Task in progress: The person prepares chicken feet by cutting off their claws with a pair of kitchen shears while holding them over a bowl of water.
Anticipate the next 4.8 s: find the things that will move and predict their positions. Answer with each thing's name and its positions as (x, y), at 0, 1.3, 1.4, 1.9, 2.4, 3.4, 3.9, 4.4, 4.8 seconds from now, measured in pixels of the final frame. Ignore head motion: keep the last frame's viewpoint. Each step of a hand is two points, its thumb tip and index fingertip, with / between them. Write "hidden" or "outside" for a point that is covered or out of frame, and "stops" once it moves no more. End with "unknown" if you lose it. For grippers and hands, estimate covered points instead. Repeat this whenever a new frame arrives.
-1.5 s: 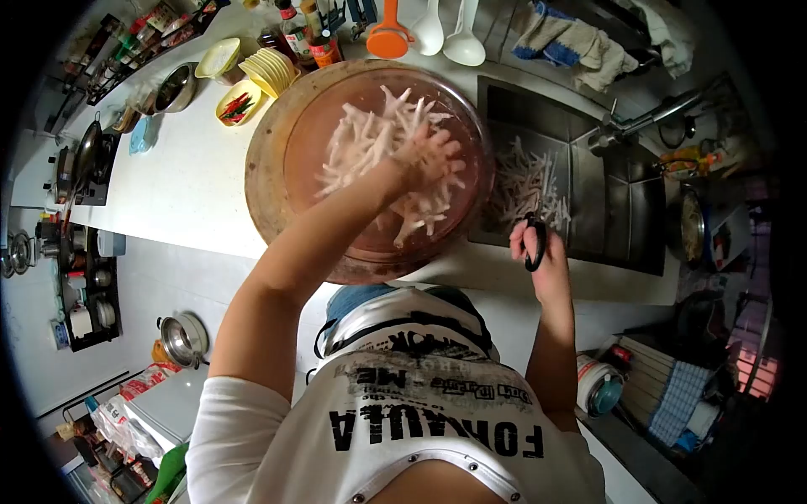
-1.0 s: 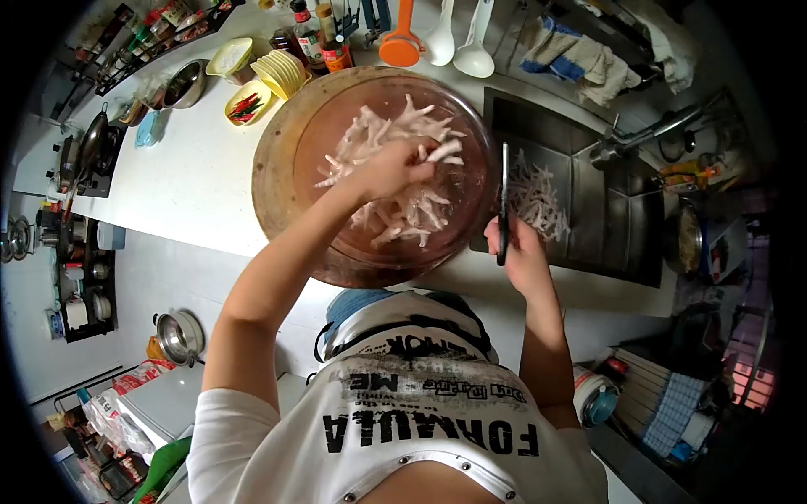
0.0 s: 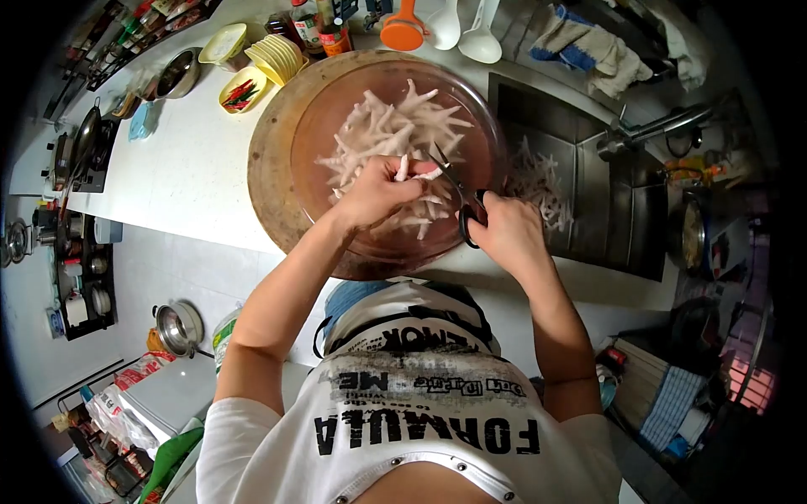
black-handled kitchen shears: (459, 195) (454, 209) (455, 209) (478, 171) (490, 169) (445, 201) (451, 212) (461, 218) (469, 235)
raw chicken foot: (414, 174) (421, 203) (423, 204) (436, 187) (440, 182) (405, 199) (394, 189) (405, 197) (412, 209)
left hand: (421, 190)/(435, 175) (424, 202)/(418, 206) (427, 201)/(425, 204) (433, 206)/(423, 132) (440, 190)/(446, 182) (402, 175)/(412, 179) (397, 168)/(404, 176) (408, 176)/(415, 189) (421, 187)/(424, 198)
right hand: (470, 219)/(488, 212) (465, 236)/(488, 226) (464, 237)/(487, 230) (451, 192)/(457, 201) (466, 178)/(462, 177) (445, 236)/(479, 217) (464, 233)/(480, 229) (471, 240)/(484, 240) (480, 258)/(490, 256)

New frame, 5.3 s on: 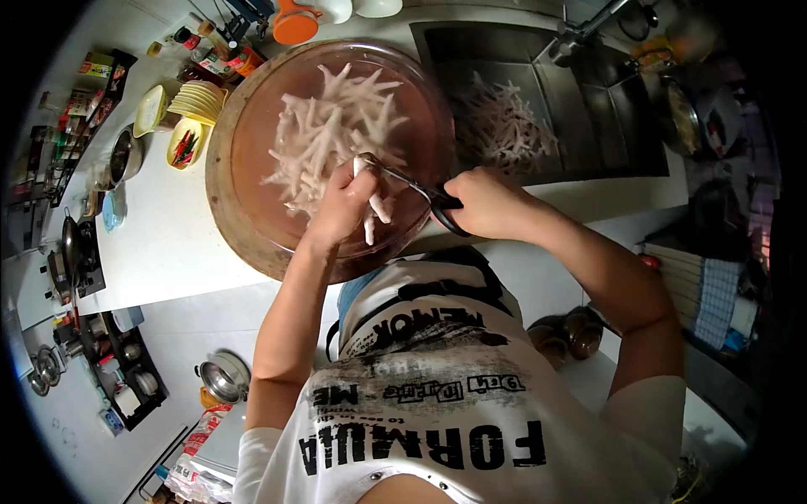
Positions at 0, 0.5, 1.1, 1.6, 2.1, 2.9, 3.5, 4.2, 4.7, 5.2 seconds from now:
black-handled kitchen shears: (426, 193) (434, 165) (412, 113) (396, 167) (409, 189) (553, 152) (412, 178) (406, 186) (425, 175) (434, 133)
raw chicken foot: (369, 193) (378, 167) (362, 166) (336, 160) (344, 169) hidden hidden hidden hidden hidden
raw chicken foot: hidden hidden hidden hidden hidden hidden (381, 157) (366, 183) (379, 175) (392, 189)
left hand: (374, 172)/(386, 180) (364, 159)/(369, 152) (381, 179)/(384, 159) (358, 156)/(371, 160) (364, 174)/(368, 179) (360, 218)/(356, 198) (370, 166)/(388, 158) (376, 180)/(363, 181) (371, 166)/(371, 165) (391, 203)/(396, 164)
right hand: (440, 216)/(459, 209) (419, 171)/(419, 200) (378, 162)/(376, 160) (395, 204)/(429, 181) (414, 208)/(440, 200) (545, 152)/(536, 173) (413, 212)/(442, 193) (423, 213)/(443, 196) (420, 198)/(440, 198) (406, 165)/(411, 164)

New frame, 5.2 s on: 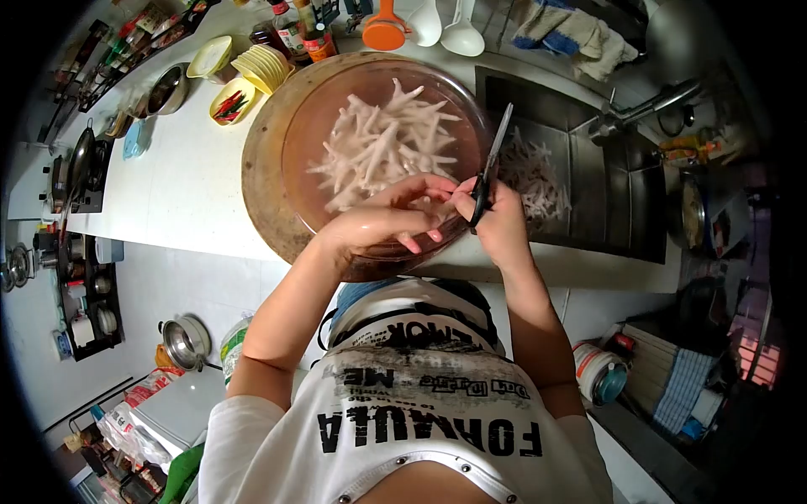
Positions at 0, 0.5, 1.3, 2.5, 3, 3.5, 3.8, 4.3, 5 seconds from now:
black-handled kitchen shears: (487, 174) (455, 199) (462, 225) (455, 206) (469, 206) (458, 196) (458, 203) (469, 214) (458, 218)
raw chicken foot: (439, 209) (420, 191) (420, 195) (414, 190) (393, 171) (405, 184) (403, 192) (394, 174) (401, 175)
left hand: (439, 221)/(450, 189) (429, 186)/(432, 182) (423, 197)/(422, 193) (424, 195)/(433, 187) (409, 177)/(407, 171) (417, 176)/(423, 184) (418, 178)/(424, 188) (408, 177)/(417, 180) (420, 182)/(423, 178)
right hand: (456, 193)/(458, 193) (448, 230)/(479, 223) (462, 243)/(481, 250) (450, 226)/(476, 232) (455, 225)/(471, 236) (455, 224)/(484, 218) (459, 232)/(490, 222) (452, 237)/(480, 239) (463, 241)/(480, 240)

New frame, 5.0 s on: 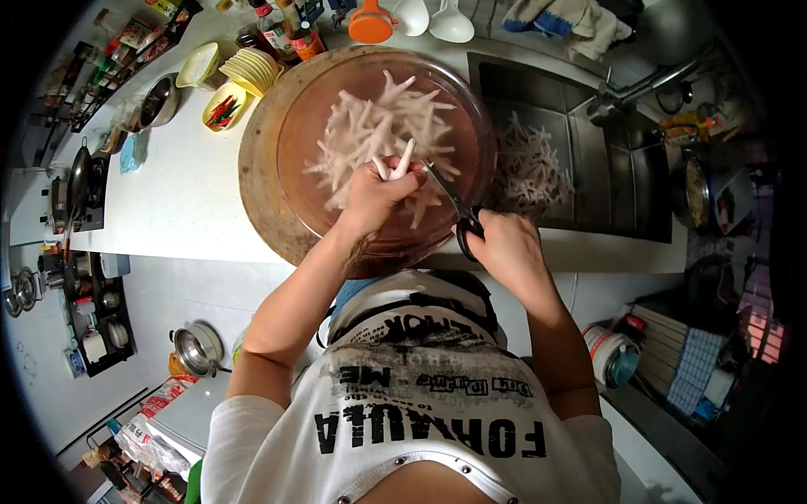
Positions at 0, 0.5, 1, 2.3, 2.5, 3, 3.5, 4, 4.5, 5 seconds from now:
black-handled kitchen shears: (459, 209) (508, 201) (580, 209) (522, 158) (523, 174) (465, 193) (454, 177) (454, 194) (461, 211) (461, 197)
raw chicken foot: (397, 169) (443, 149) hidden hidden hidden hidden hidden hidden hidden hidden
raw chicken foot: hidden hidden hidden hidden (437, 162) (410, 149) (403, 149) (400, 158) (408, 169) (423, 191)
left hand: (418, 175)/(420, 170) (461, 164)/(451, 154) (429, 204)/(435, 186) (420, 197)/(440, 177) (434, 184)/(437, 164) (424, 155)/(426, 148) (427, 163)/(420, 158) (423, 179)/(415, 169) (426, 191)/(419, 180) (435, 192)/(434, 187)
right hand: (465, 232)/(483, 230) (493, 215)/(500, 239) (568, 213)/(557, 234) (494, 178)/(499, 170) (492, 196)/(499, 192) (445, 214)/(470, 214) (445, 203)/(482, 200) (448, 219)/(481, 213) (471, 233)/(486, 230) (460, 226)/(494, 213)

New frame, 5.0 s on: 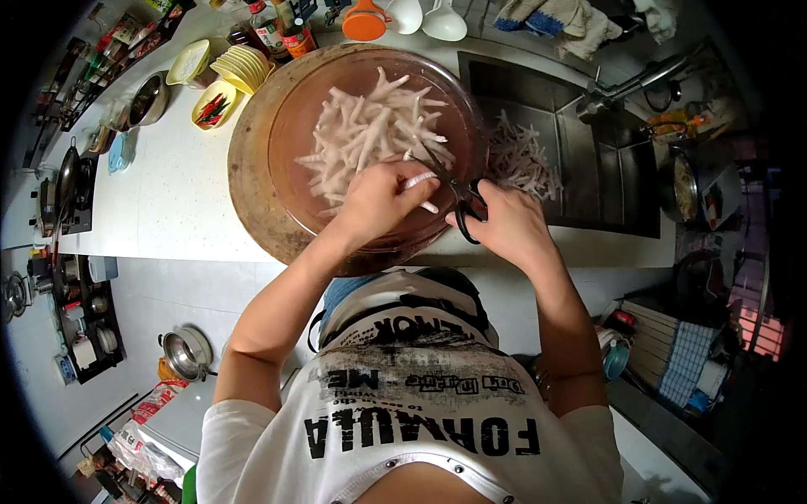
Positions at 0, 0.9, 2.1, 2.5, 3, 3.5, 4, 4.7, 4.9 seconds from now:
black-handled kitchen shears: (455, 192) (458, 208) (459, 219) (479, 167) (446, 196) (453, 211) (560, 212) (570, 215) (597, 220)
raw chicken foot: (417, 185) (410, 186) (416, 209) (430, 193) (410, 184) (420, 195) (478, 145) hidden hidden
left hand: (429, 186)/(427, 182) (423, 186)/(427, 187) (420, 203)/(419, 195) (443, 215)/(440, 140) (414, 174)/(416, 180) (425, 187)/(423, 193) (432, 130)/(429, 88) (431, 165)/(433, 152) (432, 162)/(431, 150)
right hand: (454, 220)/(488, 207) (467, 229)/(485, 224) (465, 237)/(482, 238) (444, 193)/(445, 199) (435, 227)/(467, 215) (455, 233)/(474, 228) (544, 217)/(537, 240) (555, 222)/(545, 240) (583, 225)/(573, 246)

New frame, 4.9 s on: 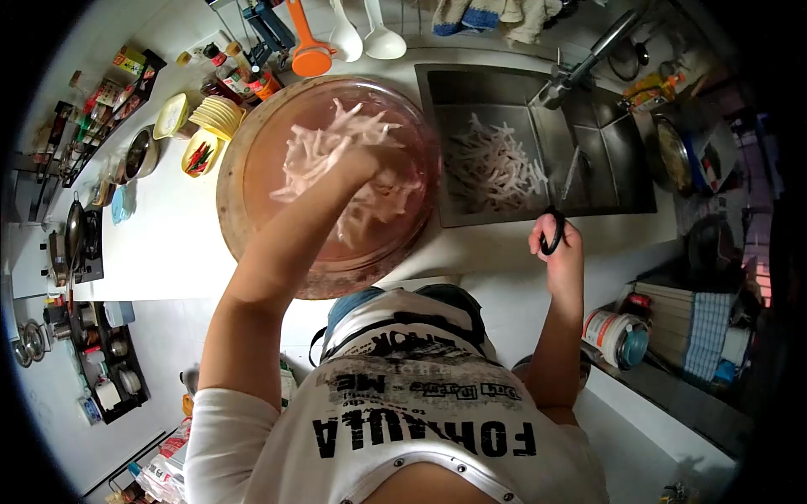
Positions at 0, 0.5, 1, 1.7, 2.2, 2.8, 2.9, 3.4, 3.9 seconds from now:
black-handled kitchen shears: (560, 205) (584, 206) (508, 177) (388, 185) (390, 197) (420, 196) (404, 198) (389, 196) (414, 199)
raw chicken foot: (395, 184) (500, 132) hidden hidden hidden hidden hidden hidden hidden
raw chicken foot: hidden hidden (306, 131) (351, 185) (348, 194) (357, 182) (358, 181) (355, 184) (351, 181)
left hand: (393, 179)/(392, 168) (456, 109)/(453, 101) (324, 163)/(340, 145) (358, 192)/(354, 190) (350, 209)/(351, 185) (346, 193)/(348, 180) (349, 193)/(355, 177) (351, 206)/(355, 189) (346, 195)/(352, 178)
right hand: (544, 213)/(538, 237) (572, 211)/(562, 229) (491, 195)/(491, 208) (385, 214)/(416, 203) (393, 221)/(422, 214) (415, 218)/(446, 226) (392, 222)/(428, 223) (387, 224)/(419, 221) (413, 224)/(440, 230)

